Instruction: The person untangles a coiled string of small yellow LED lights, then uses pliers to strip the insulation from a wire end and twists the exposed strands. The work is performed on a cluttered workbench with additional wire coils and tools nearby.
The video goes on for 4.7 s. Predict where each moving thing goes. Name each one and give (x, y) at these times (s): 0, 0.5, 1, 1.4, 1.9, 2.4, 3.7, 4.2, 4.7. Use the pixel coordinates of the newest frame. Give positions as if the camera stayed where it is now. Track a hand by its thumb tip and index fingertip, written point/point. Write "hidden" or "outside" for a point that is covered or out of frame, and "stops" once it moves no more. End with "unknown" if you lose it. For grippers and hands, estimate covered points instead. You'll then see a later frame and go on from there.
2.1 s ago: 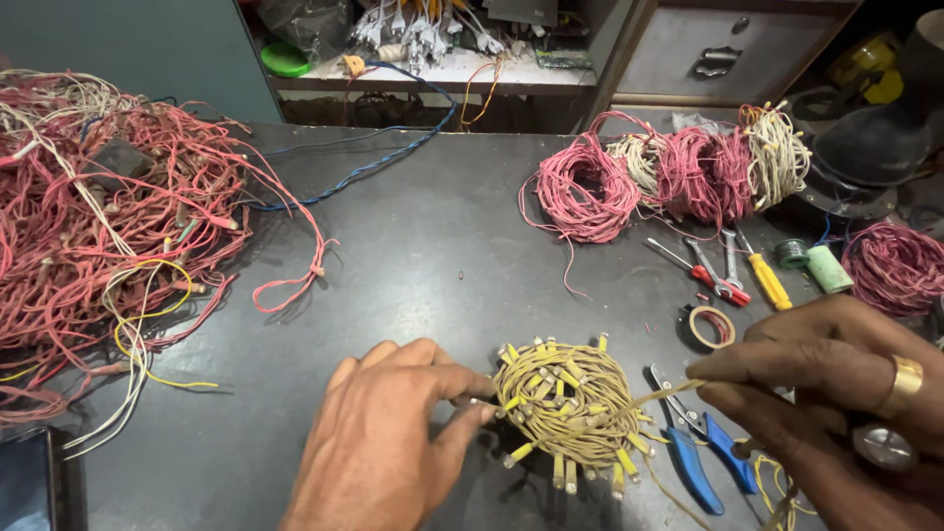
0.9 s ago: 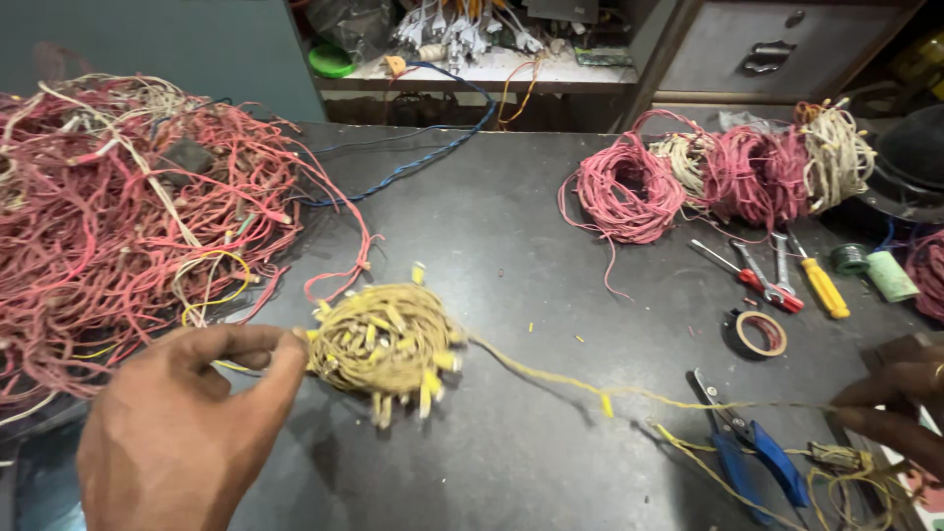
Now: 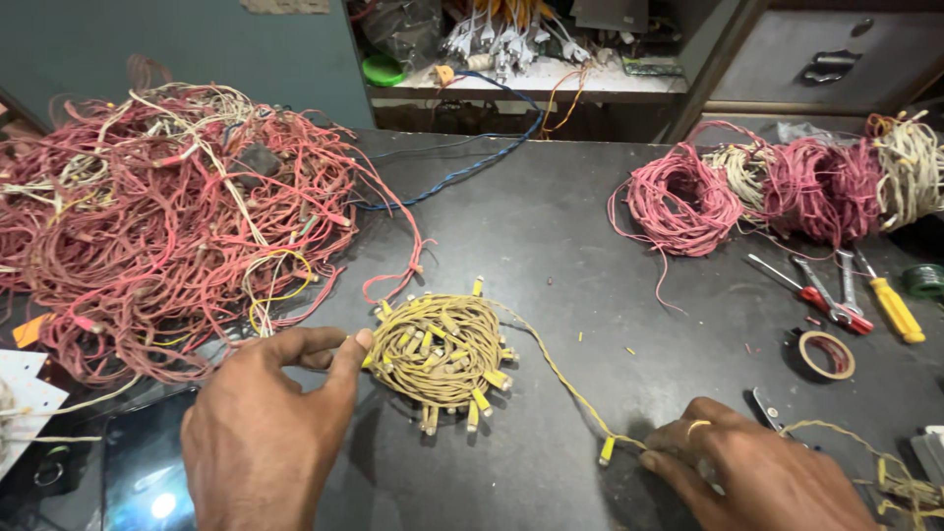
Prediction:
coiled yellow LED light string: (438, 351) (439, 353) (445, 344) (650, 333) (625, 345) (642, 339) (583, 372) stops
left hand: (365, 341)/(336, 345) (356, 341)/(330, 346) (324, 332)/(298, 346) (325, 331)/(296, 340) (334, 351)/(304, 352) (337, 334)/(309, 335) (338, 338)/(308, 337) (346, 341)/(320, 345) (343, 347)/(326, 348)
right hand: (651, 470)/(658, 455) (557, 377)/(553, 356) (517, 285)/(508, 255) (852, 351)/(850, 331) (623, 356)/(656, 341) (608, 437)/(634, 427) (640, 329)/(661, 321) (625, 343)/(642, 355) (661, 392)/(675, 400)

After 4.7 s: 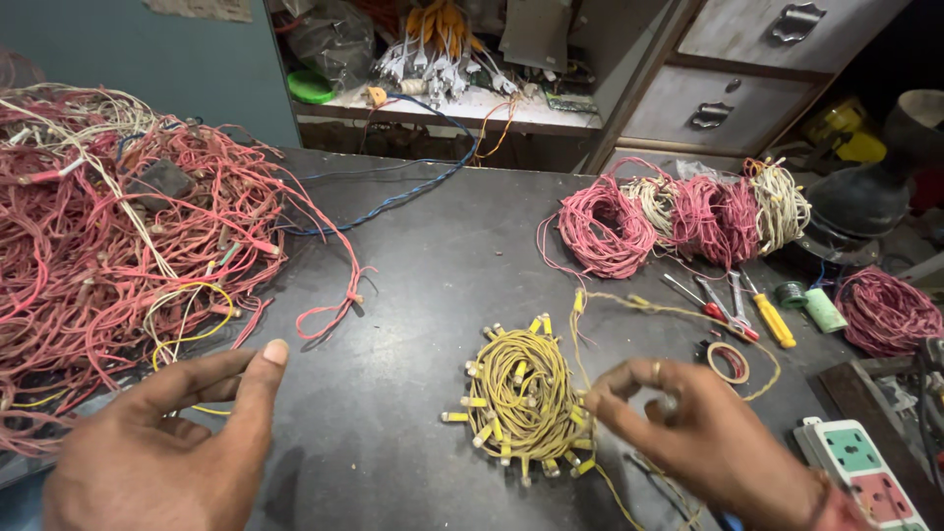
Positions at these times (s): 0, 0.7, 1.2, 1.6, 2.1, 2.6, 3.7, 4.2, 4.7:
clear-handled tester screwdriver: hidden hidden hidden hidden hidden (608, 436) (572, 447) (567, 431) (565, 443)
left hand: (272, 385)/(250, 386) (418, 407)/(398, 383) (437, 413)/(436, 396) (430, 421)/(428, 416) (422, 407)/(412, 409) (412, 374)/(406, 385) (413, 376)/(427, 389) (422, 375)/(433, 386) (422, 374)/(433, 384)
right hand: (599, 410)/(611, 417) (537, 502)/(544, 493) (550, 526)/(543, 508) (556, 526)/(547, 513) (523, 431)/(492, 386) (527, 446)/(509, 417) (492, 444)/(476, 423) (482, 430)/(477, 410) (476, 424)/(479, 416)

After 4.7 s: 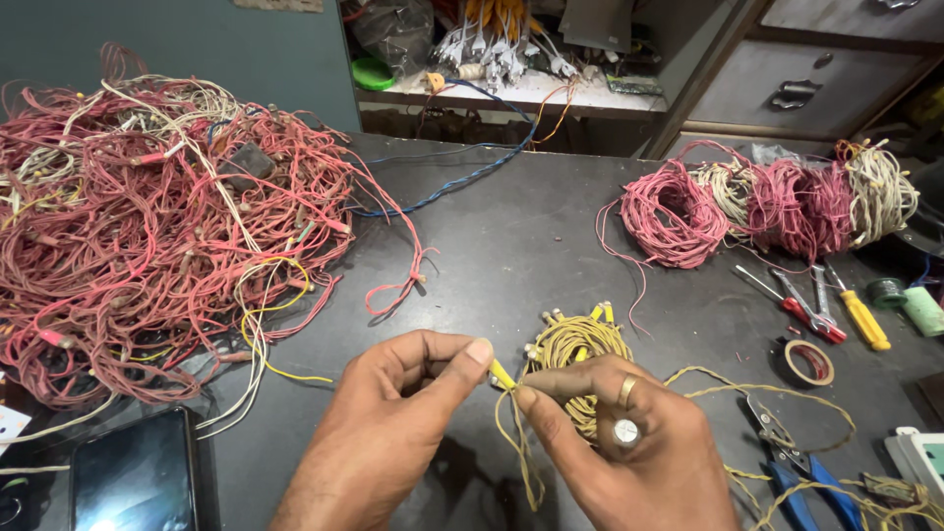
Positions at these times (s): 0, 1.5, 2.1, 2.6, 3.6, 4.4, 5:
coiled yellow LED light string: (578, 363) (587, 379) (593, 376) (594, 379) (506, 408) (442, 444) (476, 458)
clear-handled tester screwdriver: (625, 432) (710, 398) (932, 326) (883, 509) (871, 431) (857, 429) (881, 405)
left hand: (480, 354)/(489, 365) (480, 334)/(482, 338) (504, 388)/(487, 357) (522, 428)/(520, 395) (401, 320)/(383, 291) (649, 444)/(612, 385) (378, 311)/(352, 301)
right hand: (532, 407)/(536, 399) (620, 363)/(610, 351) (820, 279)/(810, 279) (879, 353)/(848, 375) (765, 391)/(763, 379) (745, 392)/(744, 371) (775, 366)/(801, 330)

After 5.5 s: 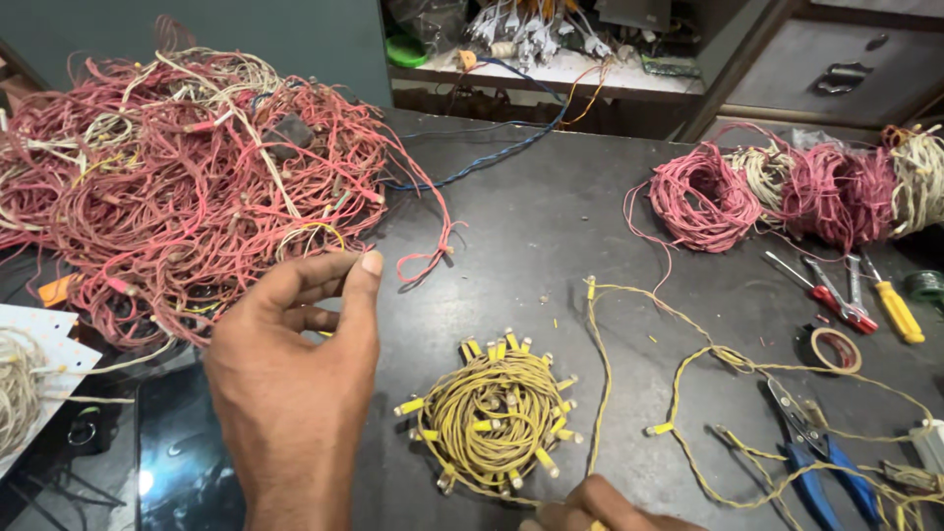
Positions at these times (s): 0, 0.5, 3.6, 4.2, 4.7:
coiled yellow LED light string: (494, 417) (488, 420) (646, 383) (630, 379) (589, 409)
left hand: (374, 261)/(354, 263) (350, 254)/(331, 257) (461, 281)/(430, 257) (542, 380)/(510, 334) (560, 405)/(511, 331)
right hand: (557, 515)/(561, 491) (602, 454)/(620, 457) outside (626, 463)/(648, 387) (660, 433)/(658, 407)

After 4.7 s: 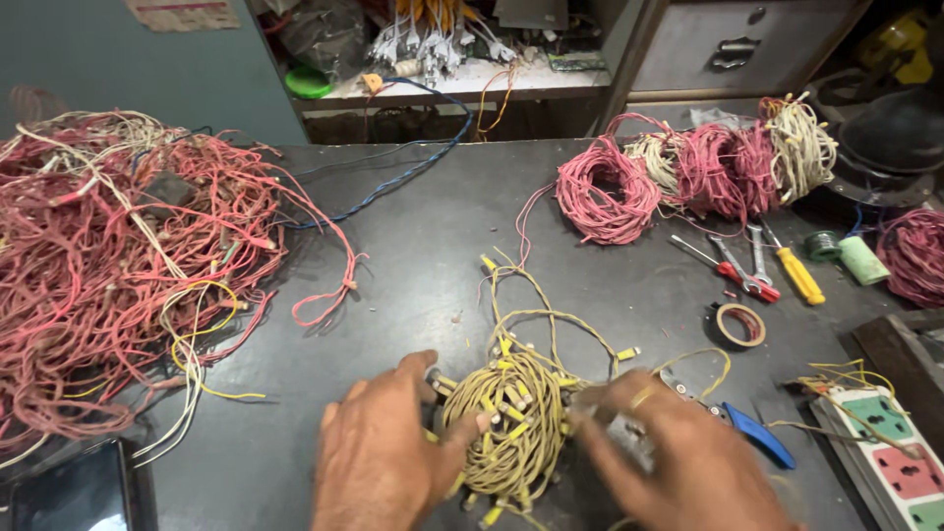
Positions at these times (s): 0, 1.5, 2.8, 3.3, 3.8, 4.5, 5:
coiled yellow LED light string: (504, 425) (473, 439) (489, 466) (509, 479) (341, 327) (467, 391) (458, 403)
clear-handled tester screwdriver: (631, 438) (690, 314) (678, 332) stops
left hand: (479, 424)/(428, 354) (466, 443)/(408, 409) (463, 497)/(461, 461) (468, 504)/(481, 467) (336, 358)/(309, 328) (433, 422)/(449, 380) (365, 402)/(402, 345)
right hand: (582, 436)/(581, 408) (712, 344)/(723, 331) (631, 391)/(609, 337) (649, 365)/(630, 338) (796, 289)/(787, 281) (635, 410)/(634, 344) (751, 308)/(718, 334)

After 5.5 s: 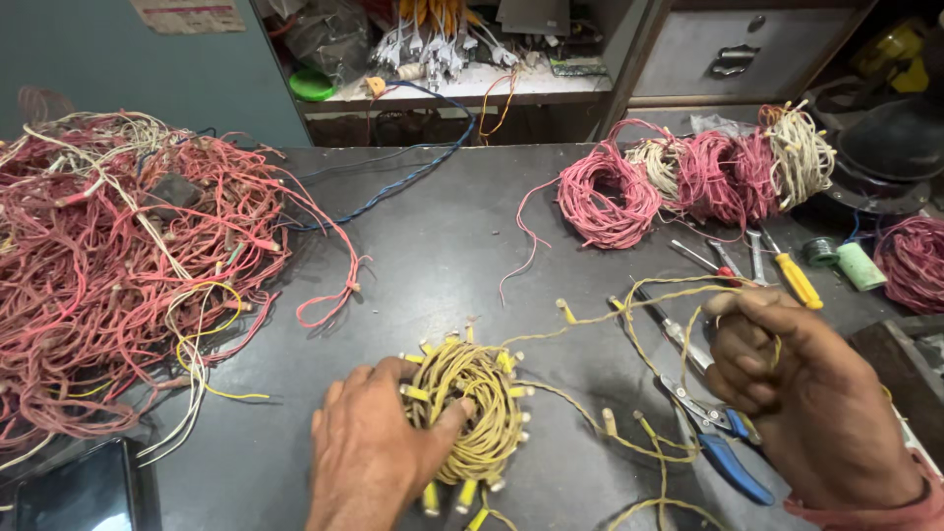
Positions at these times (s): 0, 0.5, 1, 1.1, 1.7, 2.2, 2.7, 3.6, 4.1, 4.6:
coiled yellow LED light string: (465, 410) (277, 317) (261, 288) (248, 290) (186, 309) (185, 322) (164, 316) (157, 332) (337, 356) (475, 373)
left hand: (458, 413)/(402, 370) (259, 332)/(288, 302) (235, 319)/(261, 289) (224, 318)/(249, 286) (145, 343)/(171, 311) (151, 333)/(169, 304) (149, 329)/(166, 303) (174, 311)/(176, 289) unknown
right hand: (755, 300)/(715, 320) (829, 303)/(791, 317) (561, 466)/(567, 394) (529, 499)/(508, 432) (616, 491)/(605, 468) (727, 449)/(734, 423) (742, 438)/(751, 437) (728, 341)/(733, 335) (700, 365)/(707, 362) (693, 356)/(701, 330)

